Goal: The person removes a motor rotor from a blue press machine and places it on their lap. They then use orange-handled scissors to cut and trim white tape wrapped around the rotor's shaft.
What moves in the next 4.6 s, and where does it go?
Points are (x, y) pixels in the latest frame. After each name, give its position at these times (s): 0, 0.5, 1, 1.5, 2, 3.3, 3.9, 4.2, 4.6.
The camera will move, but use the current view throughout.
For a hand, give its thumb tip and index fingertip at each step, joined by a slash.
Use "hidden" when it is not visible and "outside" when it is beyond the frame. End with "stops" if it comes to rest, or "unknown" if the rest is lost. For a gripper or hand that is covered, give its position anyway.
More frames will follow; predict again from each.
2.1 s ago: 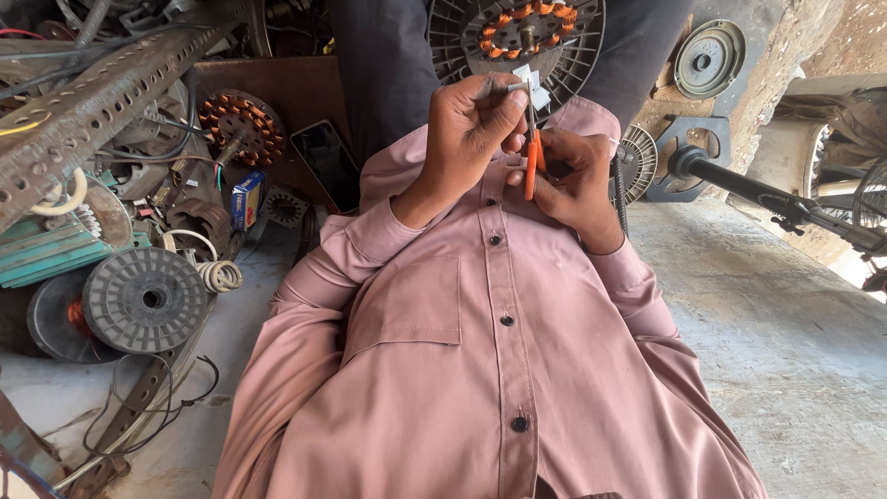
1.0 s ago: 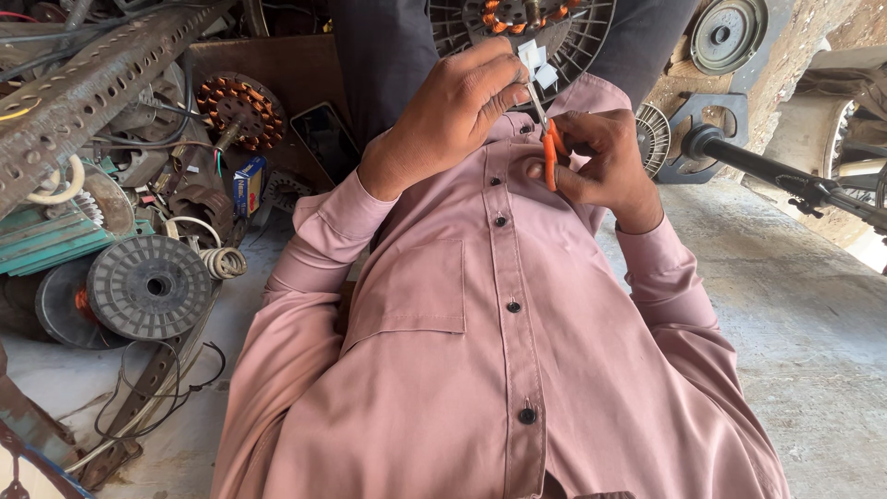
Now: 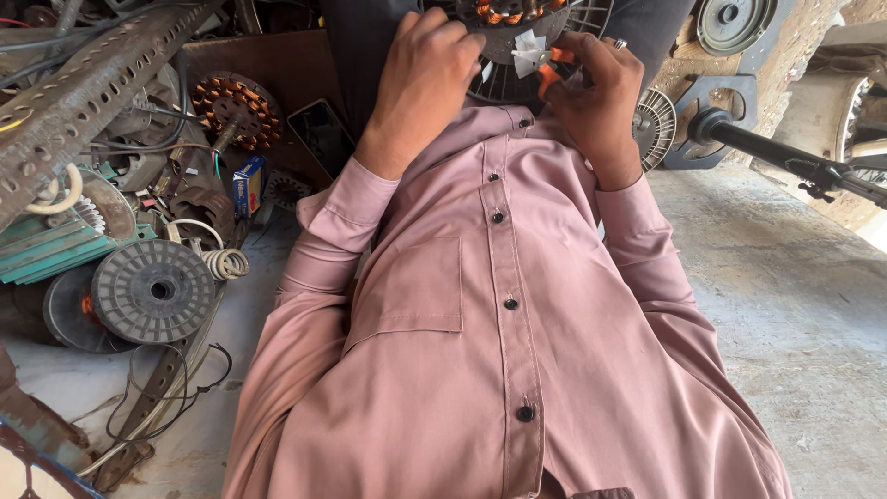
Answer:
orange-handled scissors: (546, 62) (602, 38) (594, 45) (586, 57) (587, 50) (532, 110) (531, 115) (532, 114) (540, 107)
small white insulation piece: (485, 69) (527, 67) (545, 62) (549, 61) (538, 76) (520, 52) stops
left hand: (478, 62)/(478, 44) (532, 89)/(524, 62) (543, 72)/(534, 62) (549, 68)/(543, 58) (534, 81)/(524, 59) (511, 57)/(512, 47) (515, 64)/(516, 56) (515, 66)/(516, 60) (508, 57)/(514, 45)
right hand: (547, 71)/(558, 46) (566, 57)/(589, 35) (556, 64)/(581, 41) (559, 68)/(583, 41) (551, 76)/(573, 49) (512, 154)/(523, 117) (506, 154)/(524, 134) (508, 150)/(527, 133) (513, 144)/(527, 123)

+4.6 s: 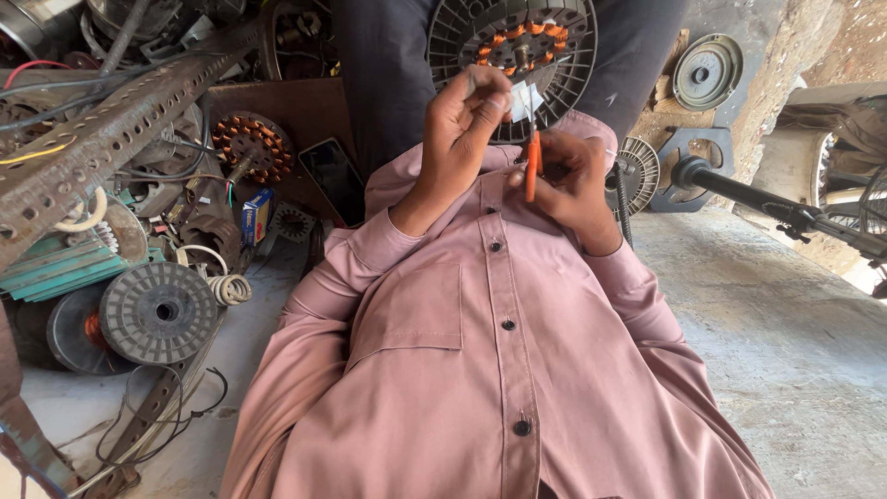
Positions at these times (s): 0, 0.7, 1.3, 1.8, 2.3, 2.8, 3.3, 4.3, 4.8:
orange-handled scissors: (534, 143) (530, 154) (529, 155) (542, 144) (542, 102) (587, 96) (524, 149) (542, 144) (570, 118)
small white insulation piece: (517, 100) (518, 104) (516, 106) (503, 107) (520, 113) (536, 118) (522, 98) (522, 101) (535, 122)
left hand: (505, 99)/(511, 89) (516, 104)/(493, 98) (516, 104)/(488, 104) (504, 100)/(478, 96) (462, 88)/(452, 87) (534, 119)/(532, 127) (515, 94)/(518, 95) (519, 100)/(515, 109) (540, 127)/(513, 129)
right hand: (509, 175)/(522, 157) (510, 187)/(521, 166) (511, 191)/(525, 175) (529, 157)/(538, 148) (543, 114)/(552, 91) (547, 124)/(562, 104) (501, 180)/(511, 153) (516, 164)/(528, 150) (528, 149)/(550, 120)

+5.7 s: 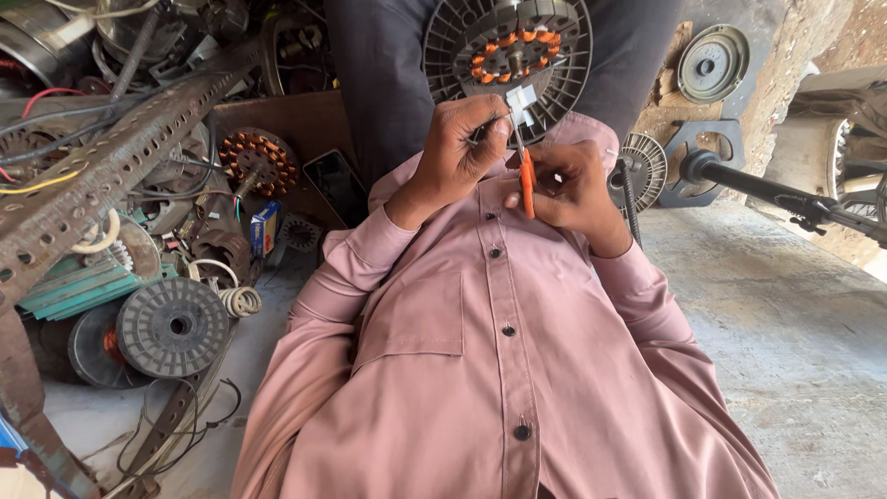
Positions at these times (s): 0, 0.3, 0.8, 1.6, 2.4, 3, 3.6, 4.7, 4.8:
orange-handled scissors: (525, 159) (525, 160) (527, 157) (567, 106) (528, 148) (525, 148) (525, 148) (581, 108) (575, 109)
small white insulation piece: (513, 119) (512, 117) (513, 113) (487, 117) (517, 97) (516, 94) (510, 94) (525, 121) (523, 118)
left hand: (509, 121)/(503, 128) (507, 121)/(502, 128) (508, 117)/(505, 128) (494, 115)/(479, 110) (515, 105)/(512, 113) (512, 101)/(510, 115) (508, 101)/(506, 115) (527, 127)/(524, 132) (523, 122)/(517, 131)
right hand: (508, 201)/(514, 167) (509, 202)/(515, 169) (510, 194)/(521, 172) (542, 116)/(560, 95) (506, 189)/(514, 157) (505, 187)/(515, 157) (503, 182)/(518, 164) (527, 130)/(556, 108) (519, 129)/(547, 108)

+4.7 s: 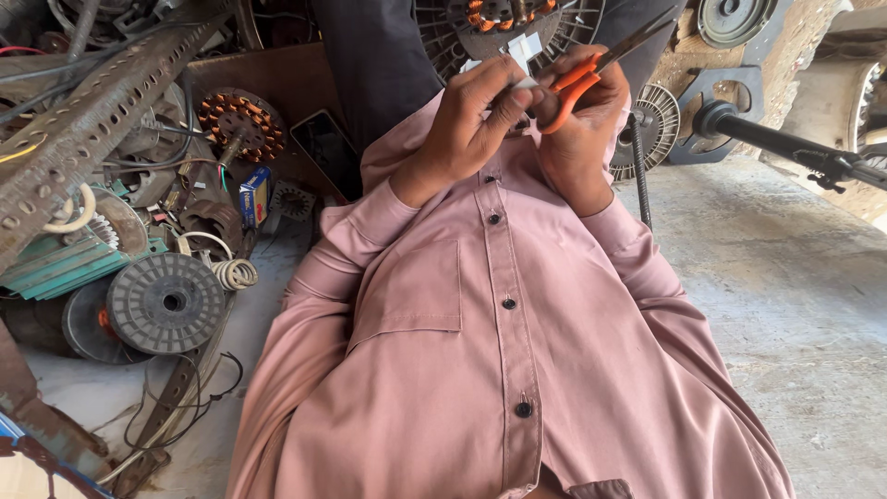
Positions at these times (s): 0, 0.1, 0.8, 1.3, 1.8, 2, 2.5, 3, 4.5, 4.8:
orange-handled scissors: (589, 69) (582, 70) (533, 131) (537, 132) (536, 132) (535, 129) (532, 118) (530, 73) (524, 115) (524, 117)
small white insulation piece: (527, 85) (524, 81) (514, 80) (517, 80) (515, 79) (514, 77) (496, 80) (477, 75) (514, 54) (511, 57)
left hand: (530, 92)/(525, 97) (525, 86)/(518, 96) (511, 89)/(507, 92) (515, 92)/(502, 101) (513, 93)/(497, 104) (512, 89)/(501, 100) (500, 83)/(483, 87) (470, 72)/(465, 54) (507, 61)/(517, 70) (505, 62)/(518, 69)
right hand: (529, 95)/(561, 70) (520, 94)/(551, 69) (515, 171)/(517, 132) (522, 175)/(526, 144) (521, 175)/(525, 143) (519, 173)/(524, 141) (515, 146)/(524, 125) (549, 73)/(544, 52) (496, 152)/(507, 117) (496, 155)/(511, 123)

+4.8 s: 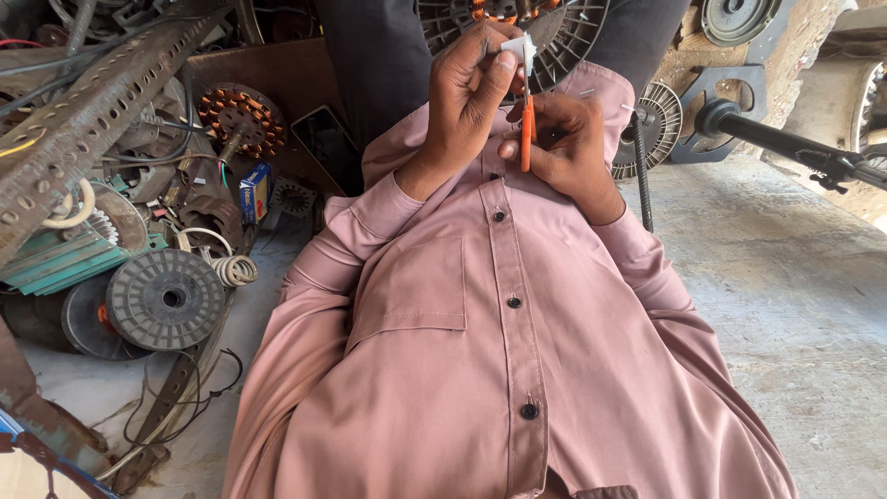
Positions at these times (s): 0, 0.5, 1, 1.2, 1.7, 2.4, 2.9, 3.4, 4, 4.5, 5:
orange-handled scissors: (528, 111) (531, 109) (528, 109) (538, 102) (545, 116) (542, 119) (544, 121) (545, 116) (636, 22) (591, 33) (581, 25)
small white insulation piece: (516, 49) (521, 52) (509, 54) (509, 55) (518, 70) (518, 75) (518, 75) (519, 72) (488, 60) (465, 49) (524, 55)
left hand: (510, 53)/(523, 61) (516, 55)/(522, 69) (509, 59)/(504, 75) (508, 60)/(501, 70) (522, 70)/(518, 66) (519, 77)/(502, 1) (519, 75)/(508, 11) (518, 71)/(511, 8) (487, 50)/(488, 43) (463, 41)/(461, 34) (519, 45)/(517, 36)
right hand: (500, 149)/(515, 117) (505, 147)/(517, 119) (499, 143)/(513, 121) (506, 140)/(524, 123) (531, 153)/(542, 125) (530, 160)/(536, 124) (531, 163)/(542, 135) (534, 152)/(550, 132) (602, 41)/(638, 3) (607, 36)/(605, 29) (581, 57)/(603, 34)

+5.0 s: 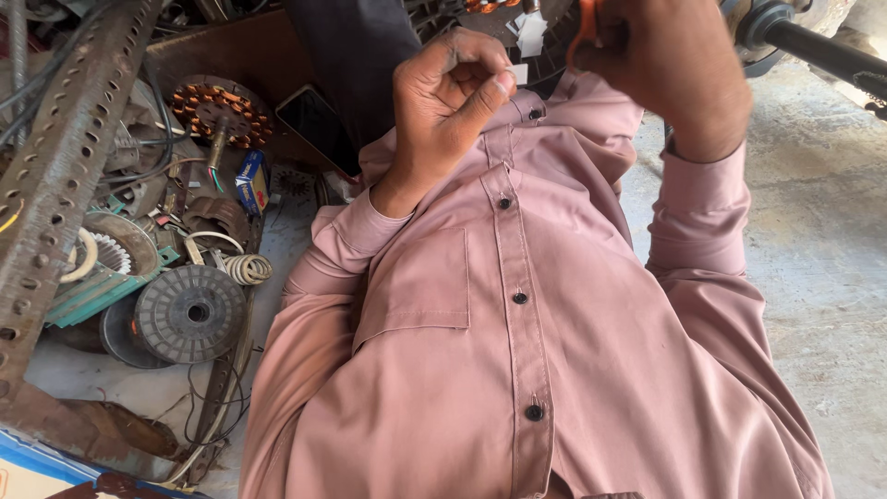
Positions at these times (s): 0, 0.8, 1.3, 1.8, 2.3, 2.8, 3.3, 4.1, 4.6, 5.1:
orange-handled scissors: (585, 22) (604, 16) stops
small white insulation piece: (516, 75) (550, 98) (548, 94) (523, 81) (548, 85) (546, 80) (543, 75) (550, 97) stops
left hand: (508, 78)/(504, 70) (545, 102)/(526, 102) (552, 106)/(536, 80) (517, 70)/(516, 61) (411, 46)/(428, 48) (436, 60)/(430, 57) (539, 87)/(529, 71) (551, 103)/(546, 102) (552, 113)/(548, 116) (551, 110)/(543, 113)
right hand: (586, 57)/(613, 31) (568, 100)/(562, 89) (563, 112)/(570, 93) (535, 101)/(546, 83) (565, 68)/(573, 57) (548, 84)/(553, 78) (554, 82)/(562, 77) (566, 108)/(558, 96) (565, 122)/(558, 106) (565, 119)/(558, 103)

